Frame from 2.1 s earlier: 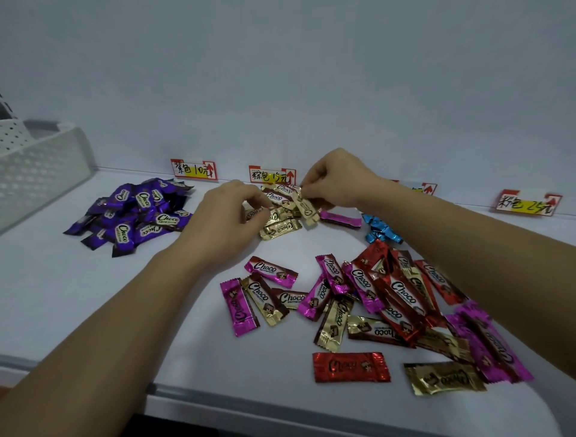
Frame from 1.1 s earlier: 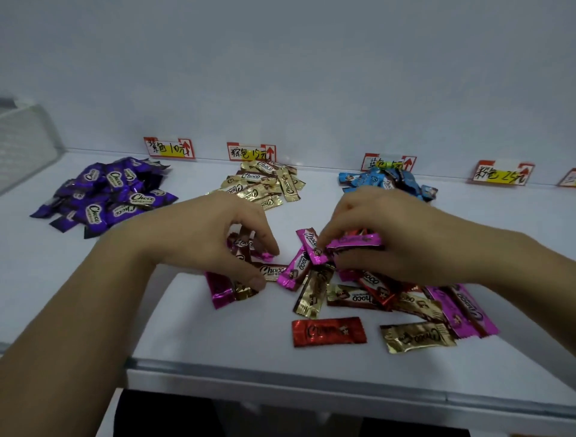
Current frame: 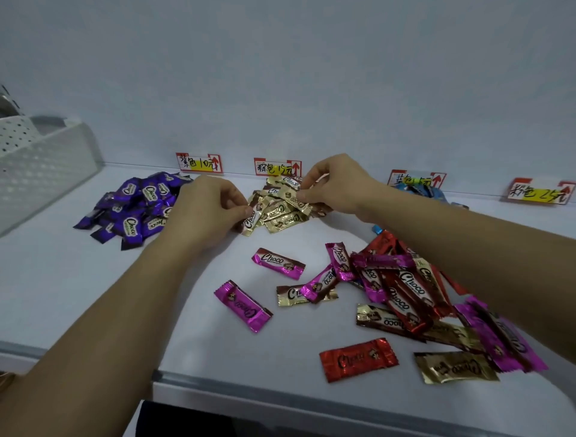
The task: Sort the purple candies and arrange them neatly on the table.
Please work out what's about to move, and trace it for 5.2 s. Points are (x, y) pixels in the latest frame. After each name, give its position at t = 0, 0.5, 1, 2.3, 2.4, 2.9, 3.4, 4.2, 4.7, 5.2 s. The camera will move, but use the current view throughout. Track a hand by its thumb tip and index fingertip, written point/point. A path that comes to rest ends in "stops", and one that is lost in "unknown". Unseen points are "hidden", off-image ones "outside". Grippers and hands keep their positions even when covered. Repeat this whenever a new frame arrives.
pink candy: (383, 261) (383, 261) (383, 261) (383, 261) (383, 261) (383, 261) (378, 244) (361, 254) stops
gold candy: (301, 295) (301, 295) (317, 294) (289, 193) hidden hidden hidden hidden hidden hidden
gold candy: (385, 320) (385, 320) (375, 306) (326, 198) hidden hidden hidden hidden hidden hidden
purple candy: hidden hidden hidden hidden hidden (375, 284) (372, 265) (373, 258) (222, 203) (158, 192)
left hand: (254, 207)/(248, 207) (306, 310)/(308, 283) (303, 282)/(299, 291) (292, 212)/(288, 213) (312, 227)/(311, 227) (379, 273)/(389, 249) (365, 256)/(378, 246) (363, 256)/(361, 253) (207, 207)/(208, 218) (176, 199)/(163, 202)
right hand: (296, 197)/(303, 192) (346, 256)/(343, 253) (371, 319)/(363, 302) (326, 188)/(330, 189) (353, 209)/(351, 207) (407, 252)/(394, 248) (409, 268)/(398, 268) (397, 249)/(402, 248) (324, 209)/(319, 209) (308, 219)/(304, 224)

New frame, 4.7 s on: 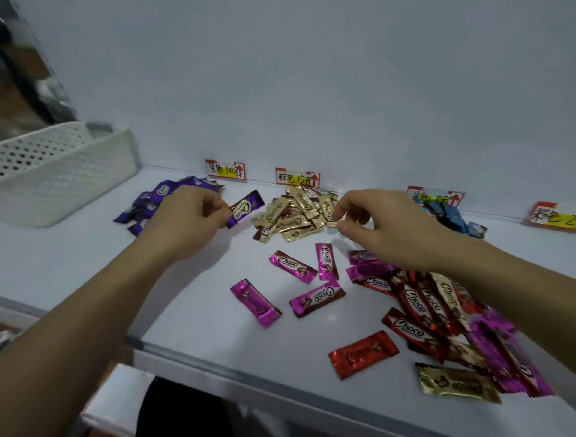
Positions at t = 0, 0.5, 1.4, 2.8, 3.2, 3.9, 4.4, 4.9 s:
pink candy: (371, 269) (371, 269) (371, 269) hidden hidden (370, 265) (361, 215) (396, 210)
purple candy: (243, 208) (187, 194) hidden hidden hidden hidden hidden hidden
red candy: (364, 354) (364, 354) (364, 354) (425, 273) (439, 279) hidden hidden hidden
pink candy: (327, 261) (327, 261) (327, 261) hidden hidden (323, 263) (366, 227) (405, 227)
left hand: (229, 211)/(230, 220) (202, 202)/(191, 204) (349, 283)/(346, 269) (413, 265)/(423, 258) (423, 271)/(435, 270) (328, 247)/(345, 238) (363, 235)/(349, 227) (378, 258)/(373, 242)
right hand: (337, 220)/(332, 219) (321, 228)/(317, 232) (424, 283)/(402, 274) (441, 287)/(450, 261) (450, 277)/(449, 275) (374, 263)/(369, 255) (384, 245)/(382, 215) (408, 221)/(407, 227)

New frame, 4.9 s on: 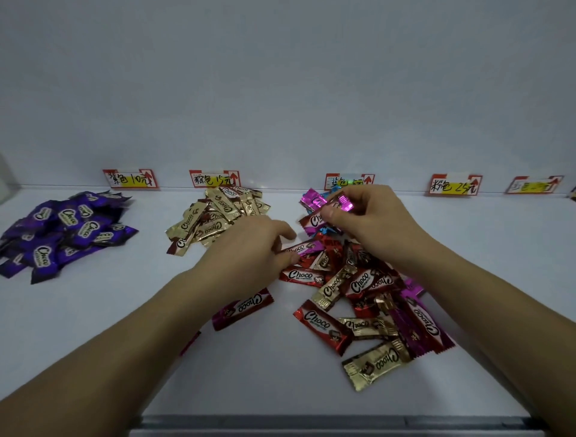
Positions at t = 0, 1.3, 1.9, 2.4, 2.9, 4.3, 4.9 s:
pink candy: (313, 200) (444, 207) hidden hidden hidden hidden hidden
pink candy: (191, 343) (191, 343) (122, 358) (131, 342) (211, 258) hidden hidden
pink candy: hidden hidden (204, 290) (229, 312) (241, 255) hidden hidden
pink candy: (243, 308) (243, 308) (243, 308) (236, 310) (262, 256) hidden hidden
pink candy: (326, 214) (449, 210) hidden hidden hidden hidden hidden
gold candy: (334, 287) (334, 287) (334, 287) (334, 287) (334, 287) (334, 287) (326, 265)
left hand: (302, 250)/(296, 235) (288, 239)/(297, 218) (166, 318)/(189, 314) (168, 311)/(166, 306) (217, 256)/(217, 244) (347, 267)/(336, 263) (318, 258)/(313, 268)
right hand: (322, 209)/(323, 215) (432, 186)/(462, 198) (216, 282)/(215, 271) (240, 306)/(225, 287) (250, 262)/(248, 221) (385, 245)/(374, 235) (367, 263)/(360, 264)

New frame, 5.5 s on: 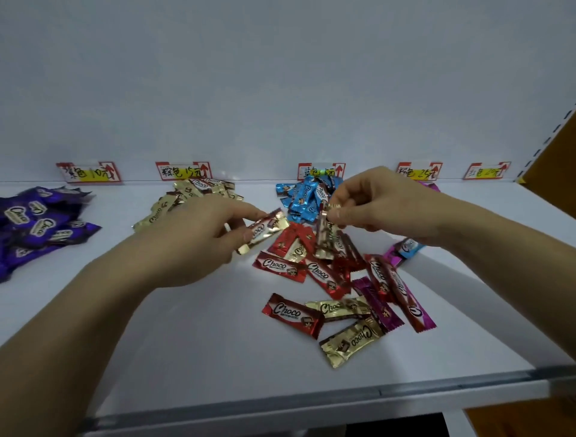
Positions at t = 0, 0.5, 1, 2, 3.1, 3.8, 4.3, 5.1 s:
gold candy: (351, 341) (351, 341) (351, 341) (351, 341) (351, 341) (351, 341) (352, 333) (183, 207)
gold candy: (338, 308) (338, 308) (338, 308) (344, 242) (209, 190) hidden hidden hidden
gold candy: (263, 231) (154, 221) hidden hidden hidden hidden hidden hidden
gold candy: (325, 234) (218, 196) hidden hidden hidden hidden hidden hidden
gold candy: (296, 250) (296, 250) (296, 250) (293, 254) (162, 215) hidden hidden hidden
left hand: (254, 225)/(275, 212) (167, 200)/(153, 208) (260, 246)/(269, 237) (312, 262)/(286, 253) (169, 201)/(163, 204) (290, 265)/(285, 262) (341, 337)/(344, 328) (174, 197)/(166, 203)
right hand: (327, 216)/(331, 221) (208, 189)/(216, 187) (297, 242)/(294, 238) (342, 223)/(345, 240) (222, 188)/(220, 186) (313, 244)/(303, 245) (326, 237)/(312, 231) (233, 191)/(225, 187)

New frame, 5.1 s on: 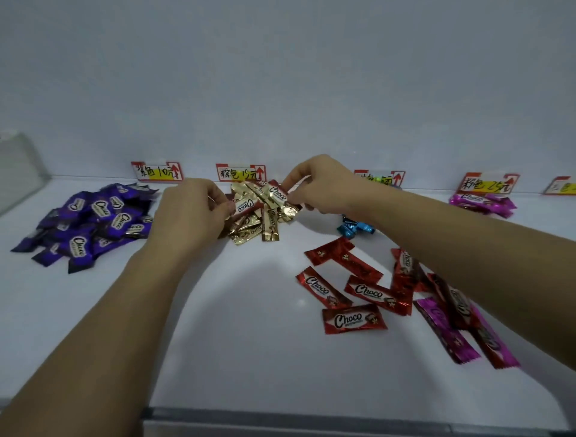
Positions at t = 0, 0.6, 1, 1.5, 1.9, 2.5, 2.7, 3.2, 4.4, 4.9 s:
bunch of red candies: (453, 302) (453, 302) (453, 302) (454, 288) (390, 244) (414, 269) (411, 265) (368, 237) (350, 244) (391, 268)
pink candy: (446, 330) (446, 330) (446, 330) (420, 319) (406, 321) stops
left hand: (234, 200)/(227, 205) (283, 217)/(278, 213) (364, 271)/(367, 259) (350, 264)/(362, 245) (384, 241)/(384, 226) (342, 255)/(325, 233) (339, 260)/(331, 248) (346, 241)/(342, 229) (346, 310)/(344, 295) (355, 327)/(355, 300)
right hand: (290, 196)/(283, 192) (314, 185)/(318, 195) (461, 264)/(427, 264) (457, 287)/(444, 281) (394, 247)/(385, 250) (415, 276)/(399, 272) (413, 273)/(398, 269) (367, 249)/(349, 226) (354, 254)/(361, 250) (400, 274)/(368, 259)

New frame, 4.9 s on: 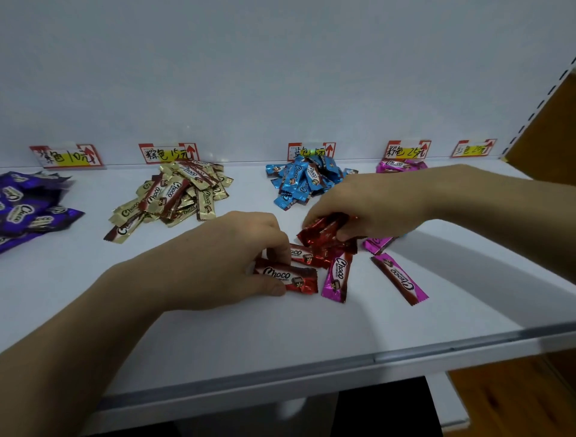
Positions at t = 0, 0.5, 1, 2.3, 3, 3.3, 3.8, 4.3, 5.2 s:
red candy: (288, 277) (292, 266) (286, 255) (458, 196) (472, 157) (476, 165) hidden hidden hidden
bunch of red candies: (324, 232) (339, 223) (355, 231) (466, 178) (471, 155) (477, 164) (479, 171) (482, 168) (482, 168)
blue candy: (402, 225) (402, 225) (402, 225) (402, 225) (402, 225) (402, 225) (402, 225) (402, 220) (342, 171)
left hand: (290, 288)/(290, 263) (301, 270)/(291, 255) (296, 264)/(303, 250) (414, 209)/(417, 197) (476, 199)/(469, 191) (472, 199)/(474, 186) (449, 195)/(449, 178) (359, 215)/(370, 199) (332, 243)/(331, 234)
right hand: (331, 236)/(303, 226) (342, 229)/(340, 216) (362, 234)/(343, 217) (460, 185)/(456, 188) (474, 166)/(476, 151) (489, 180)/(474, 153) (486, 192)/(469, 167) (408, 215)/(392, 210) (346, 159)/(356, 166)

